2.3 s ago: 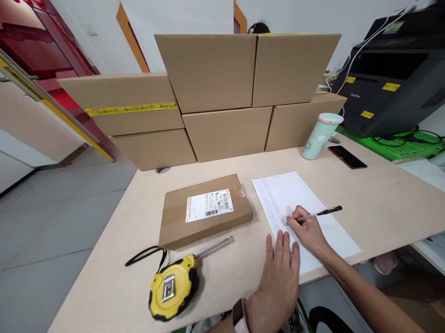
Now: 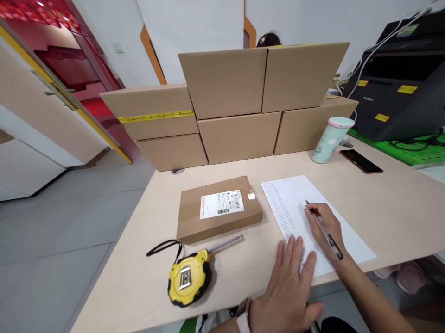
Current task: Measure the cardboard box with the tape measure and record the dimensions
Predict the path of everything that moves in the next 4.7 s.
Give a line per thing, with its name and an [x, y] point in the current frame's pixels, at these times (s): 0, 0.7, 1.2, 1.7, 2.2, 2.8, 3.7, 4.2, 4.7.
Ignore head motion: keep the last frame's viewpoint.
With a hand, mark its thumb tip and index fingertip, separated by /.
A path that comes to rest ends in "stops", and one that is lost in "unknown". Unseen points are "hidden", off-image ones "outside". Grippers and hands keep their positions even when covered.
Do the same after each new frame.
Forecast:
yellow and black tape measure: [190, 277] [194, 278] [171, 288] [152, 210] [138, 222] stops
black and clear pen: [325, 232] [302, 212] stops
left hand: [322, 303]/[314, 256] [194, 298]/[181, 257] [154, 305]/[169, 267] [141, 201]/[149, 205] [125, 212]/[136, 219] [127, 212]/[131, 210] [127, 215]/[134, 214] stops
right hand: [309, 212]/[306, 208] [247, 248]/[233, 240] [231, 262]/[229, 259] [228, 195]/[225, 192] [248, 194]/[245, 193] [251, 195]/[246, 192] [251, 195]/[247, 192] [252, 195]/[251, 189] [251, 194]/[253, 193]

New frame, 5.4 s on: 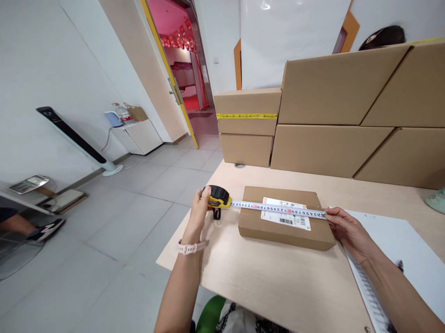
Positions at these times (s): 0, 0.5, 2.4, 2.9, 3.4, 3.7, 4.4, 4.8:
yellow and black tape measure: [218, 198] [217, 198] [296, 312] [298, 314] [305, 332] [304, 328] [298, 286] [298, 286]
right hand: [325, 214]/[325, 213] [324, 214]/[325, 213] [290, 186]/[283, 185] [285, 190]/[279, 192] [282, 191]/[283, 197] [282, 191]/[281, 195] stops

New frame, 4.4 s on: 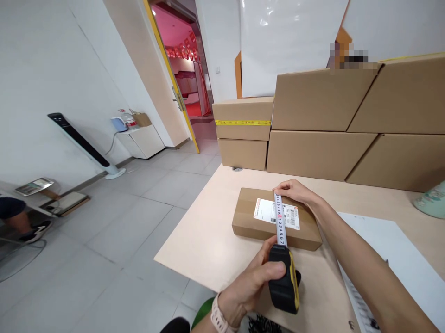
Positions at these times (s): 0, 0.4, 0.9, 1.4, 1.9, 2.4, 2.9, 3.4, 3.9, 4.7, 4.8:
yellow and black tape measure: [284, 279] [284, 280] [284, 279] [273, 287] [217, 238] [207, 216] [241, 298] [294, 310] [307, 316] [306, 277] [306, 281]
left hand: [285, 267]/[285, 239] [286, 270]/[286, 239] [284, 270]/[285, 240] [272, 287]/[276, 242] [210, 233]/[216, 212] [192, 212]/[209, 183] [211, 317]/[247, 237] [290, 303]/[292, 250] outside/[308, 262] [305, 269]/[298, 222] [306, 272]/[298, 223]
right hand: [273, 193]/[274, 196] [273, 193]/[273, 195] [274, 193]/[274, 195] [284, 184]/[279, 181] [323, 249]/[312, 232] [321, 238]/[322, 224] [343, 196]/[328, 193] [293, 184]/[282, 184] [290, 183]/[283, 195] [289, 184]/[289, 202] [290, 186]/[287, 201]

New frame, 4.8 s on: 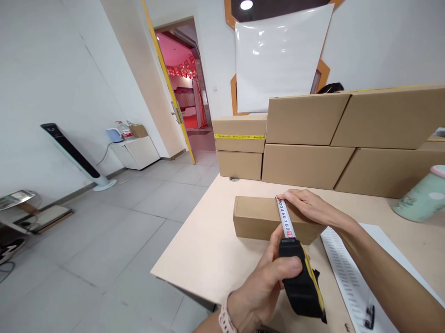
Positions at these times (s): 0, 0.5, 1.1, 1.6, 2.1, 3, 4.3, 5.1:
yellow and black tape measure: [302, 277] [302, 284] [302, 285] [302, 285] [303, 286] [302, 287] [302, 289] [239, 275]
small cardboard box with shipping label: [278, 219] [278, 219] [278, 219] [278, 219] [278, 219] [278, 219] [278, 219] [270, 212]
left hand: [300, 263]/[293, 226] [304, 277]/[294, 228] [303, 276]/[294, 228] [303, 277]/[295, 228] [304, 279]/[295, 228] [304, 283]/[294, 230] [306, 287]/[294, 230] [228, 280]/[233, 221]
right hand: [284, 192]/[282, 207] [286, 194]/[279, 205] [288, 196]/[281, 207] [287, 196]/[280, 205] [287, 195]/[280, 206] [288, 195]/[280, 206] [288, 195]/[277, 203] [297, 225]/[288, 199]

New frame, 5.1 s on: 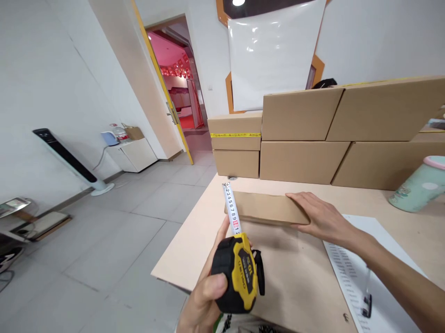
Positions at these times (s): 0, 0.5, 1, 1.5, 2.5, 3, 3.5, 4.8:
yellow and black tape measure: [236, 273] [252, 295] [280, 291] [265, 273] [252, 257] stops
small cardboard box with shipping label: [268, 209] [260, 218] stops
black and clear pen: [368, 289] [368, 289] [375, 286] [411, 277] [427, 290] [429, 280] [425, 279] [424, 281]
left hand: [225, 278]/[230, 219] [244, 302]/[256, 240] [286, 324]/[288, 248] [261, 297]/[278, 246] outside/[377, 320] outside/[371, 299] outside/[373, 298] outside/[373, 298]
right hand: [294, 221]/[285, 195] [297, 243]/[283, 231] [361, 263]/[365, 267] [381, 262]/[376, 256] [356, 266]/[364, 271] [364, 266]/[377, 283] stops

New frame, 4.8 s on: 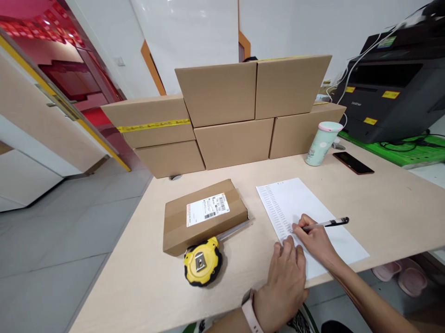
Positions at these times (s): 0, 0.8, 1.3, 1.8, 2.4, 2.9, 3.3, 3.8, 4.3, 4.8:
yellow and black tape measure: [203, 263] [203, 263] [203, 263] [203, 263] [203, 263] [203, 263] [203, 263] [207, 266] [202, 280] [168, 223]
black and clear pen: [323, 225] [324, 224] [323, 224] [324, 223] [324, 224] [323, 223] [326, 234] [279, 253] stops
left hand: [310, 287]/[301, 246] [309, 287]/[301, 246] [309, 286]/[301, 247] [309, 286]/[301, 247] [308, 286]/[300, 247] [309, 286]/[301, 247] [316, 300]/[303, 249] [214, 284]/[200, 255] [205, 301]/[196, 257] [166, 223]/[169, 220]
right hand: [294, 224]/[304, 232] [295, 224]/[304, 232] [295, 223]/[304, 232] [296, 223]/[305, 231] [296, 223]/[305, 231] [297, 223]/[306, 231] [299, 217]/[302, 221] [281, 215]/[278, 210] [252, 244]/[248, 228] [229, 195]/[229, 194]

